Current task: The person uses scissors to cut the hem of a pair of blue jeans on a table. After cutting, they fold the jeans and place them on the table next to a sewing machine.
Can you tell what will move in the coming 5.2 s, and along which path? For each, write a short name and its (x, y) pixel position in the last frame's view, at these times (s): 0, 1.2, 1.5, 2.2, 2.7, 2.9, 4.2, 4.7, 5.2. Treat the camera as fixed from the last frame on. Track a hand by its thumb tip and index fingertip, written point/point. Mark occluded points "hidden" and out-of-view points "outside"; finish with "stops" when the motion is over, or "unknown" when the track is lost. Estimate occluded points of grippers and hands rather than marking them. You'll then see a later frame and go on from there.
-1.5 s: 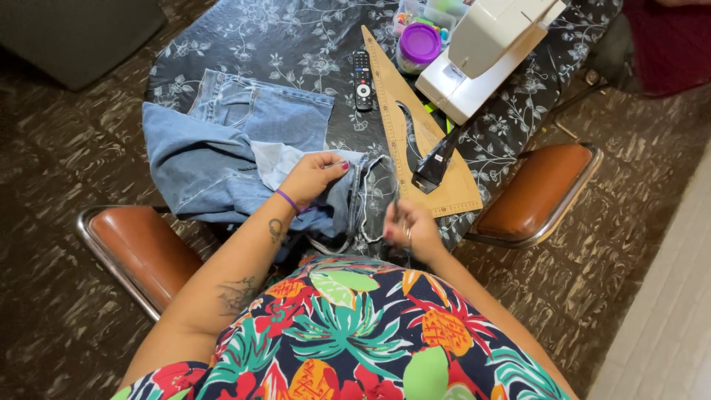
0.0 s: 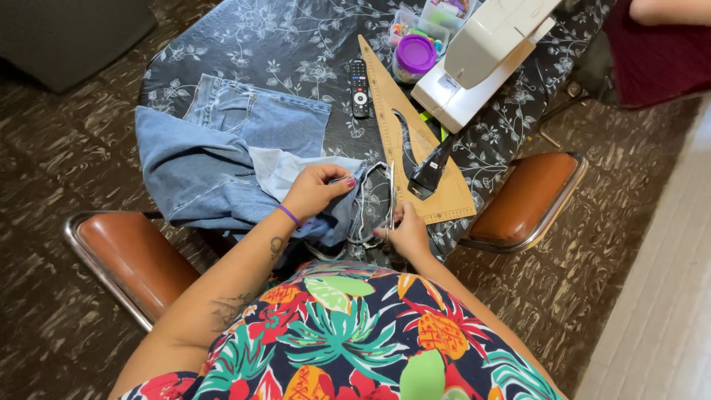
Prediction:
light blue denim leg panel: (239, 178) (264, 193) (268, 184) outside (244, 154) (249, 150) (272, 134) stops
metal scissors: (391, 207) (380, 217) stops
left hand: (353, 183)/(352, 179) (297, 210)/(302, 193) (272, 169)/(267, 145) outside (144, 231)/(163, 222) (154, 236)/(174, 228) (173, 165)/(183, 161) (176, 142)/(174, 123) (137, 146)/(132, 150)
right hand: (376, 231)/(399, 217) (370, 236)/(383, 222) (392, 220)/(390, 213) unknown

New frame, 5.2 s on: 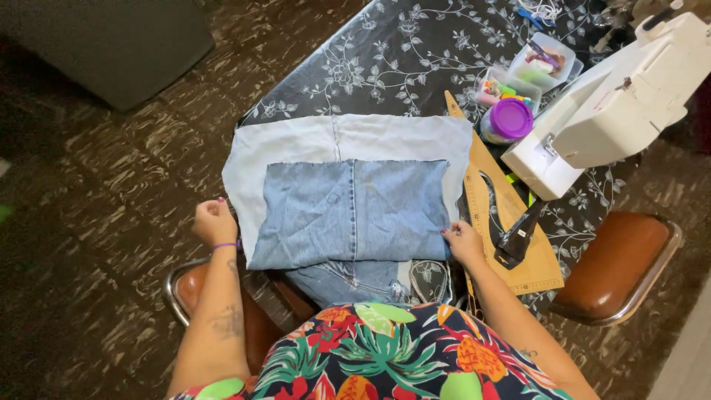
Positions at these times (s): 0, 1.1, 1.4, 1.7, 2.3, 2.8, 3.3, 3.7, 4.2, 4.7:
light blue denim leg panel: (351, 191) (348, 180) (348, 186) (352, 201) (356, 218) (352, 236) (357, 250) (320, 248) (325, 264) (337, 266)
left hand: (224, 201)/(218, 204) (265, 212)/(254, 209) (256, 245)/(258, 233) (268, 284)/(265, 258) (256, 289)/(260, 287) (265, 324)/(269, 314) (284, 352)/(273, 321) (267, 326)/(280, 315) (300, 316)/(300, 308) (354, 268)/(357, 263)
right hand: (444, 232)/(449, 229) (441, 205)/(445, 195) (451, 227)/(450, 209) (451, 265)/(446, 249) (459, 283)/(453, 280) (451, 295)/(456, 282) (449, 278)/(447, 260) outside (369, 339)/(360, 328) (401, 354)/(393, 324)

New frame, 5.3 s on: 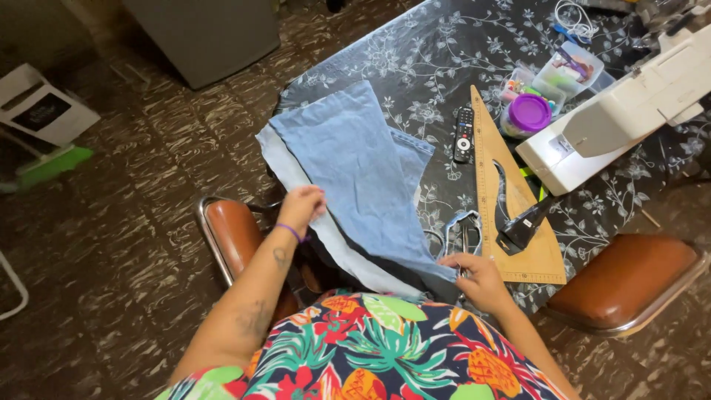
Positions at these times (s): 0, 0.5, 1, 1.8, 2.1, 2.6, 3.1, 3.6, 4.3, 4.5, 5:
light blue denim leg panel: (350, 187) (355, 177) (346, 181) (351, 174) (377, 138) (377, 184) (380, 182) (378, 181) (381, 176) stops
left hand: (325, 195)/(322, 192) (307, 136)/(299, 144) (281, 152)/(279, 155) (284, 130)/(276, 131) (266, 84)/(264, 84) (294, 186)/(290, 188) (322, 194)/(315, 199) (318, 196)/(314, 200) (385, 223)/(379, 221) (384, 226)/(377, 223) (384, 233)/(377, 233)
right hand: (444, 275)/(443, 269) (469, 278)/(458, 265) (445, 290)/(427, 279) (435, 278)/(438, 256) (516, 246)/(531, 220) (491, 277)/(496, 282) (484, 286)/(495, 283) (473, 288)/(479, 290) (469, 283)/(475, 285) (465, 277)/(472, 280) (465, 270)/(472, 272)

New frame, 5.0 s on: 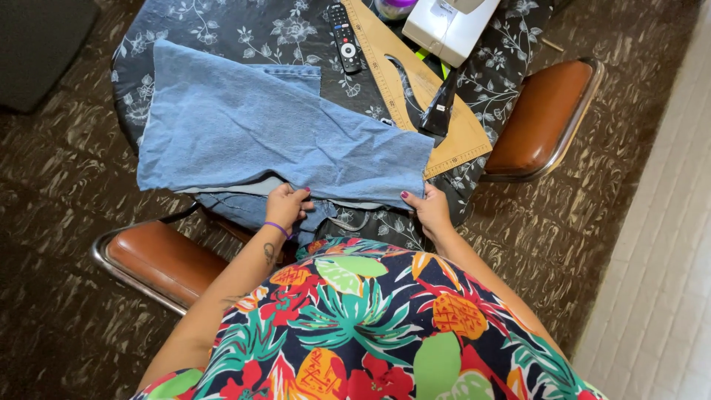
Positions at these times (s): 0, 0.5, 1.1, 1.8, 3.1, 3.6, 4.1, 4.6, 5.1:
light blue denim leg panel: (278, 136) (276, 134) (278, 132) (279, 134) (245, 186) (233, 186) (218, 180) (229, 171) (254, 182)
left hand: (310, 191)/(304, 194) (321, 195)/(313, 196) (338, 198)/(334, 207) (389, 188)/(392, 179) (281, 189)/(294, 188) (286, 158)/(277, 155) (298, 141)/(291, 140) (321, 181)/(320, 175) (346, 218)/(334, 206)
right hand: (399, 192)/(406, 190) (398, 198)/(404, 201) (402, 183)/(410, 196) (409, 175)/(400, 185) (324, 131)/(313, 125) (297, 156)/(297, 128) (303, 158)/(310, 105) (336, 152)/(337, 103) (418, 154)/(412, 116)

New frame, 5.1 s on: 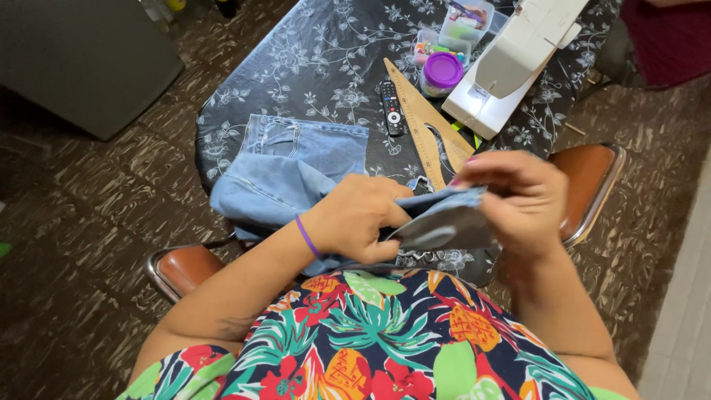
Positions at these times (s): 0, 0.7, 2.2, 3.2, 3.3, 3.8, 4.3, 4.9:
light blue denim leg panel: (328, 206) (398, 212) (339, 214) (347, 204) (350, 204) (344, 202) (339, 206) (446, 231)
brown padded chair with chrome frame: (584, 189) (584, 189) (584, 189) (584, 189) (584, 189) (584, 189) (584, 189) (691, 232)
left hand: (399, 245)/(389, 234) (243, 240)/(259, 224) (210, 136)/(219, 118) (244, 242)/(246, 243) (211, 222)/(208, 218) (260, 246)/(256, 220) (230, 252)/(220, 249) (435, 319)/(428, 300)
right hand: (467, 196)/(465, 165) (633, 173)/(684, 151) (509, 164)/(517, 147) (385, 198)/(371, 188) (381, 197)/(373, 182) (465, 230)/(466, 227) (560, 206)/(570, 205) (601, 189)/(614, 200)

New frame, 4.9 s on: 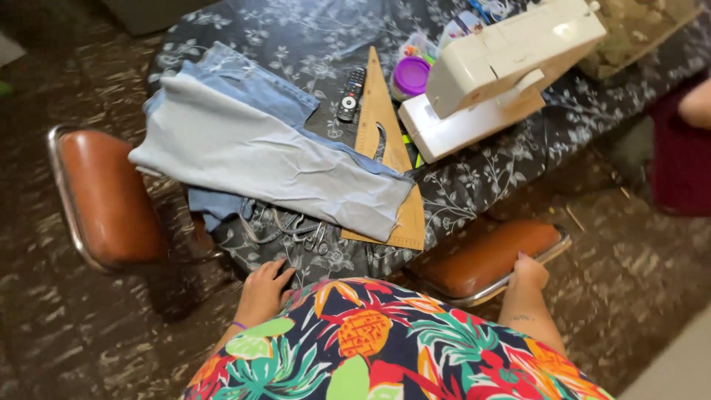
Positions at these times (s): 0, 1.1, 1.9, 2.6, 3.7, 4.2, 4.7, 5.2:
light blue denim leg panel: (272, 156) (272, 156) (272, 156) (312, 146) (340, 192) (391, 196) (384, 199) (348, 193)
left hand: (289, 289)/(293, 269) (312, 256)/(302, 244) (344, 203)/(333, 178) (330, 172)/(323, 162) (326, 266)/(321, 265) (402, 222)/(394, 220) (411, 219)/(405, 222) (295, 197)/(281, 194)

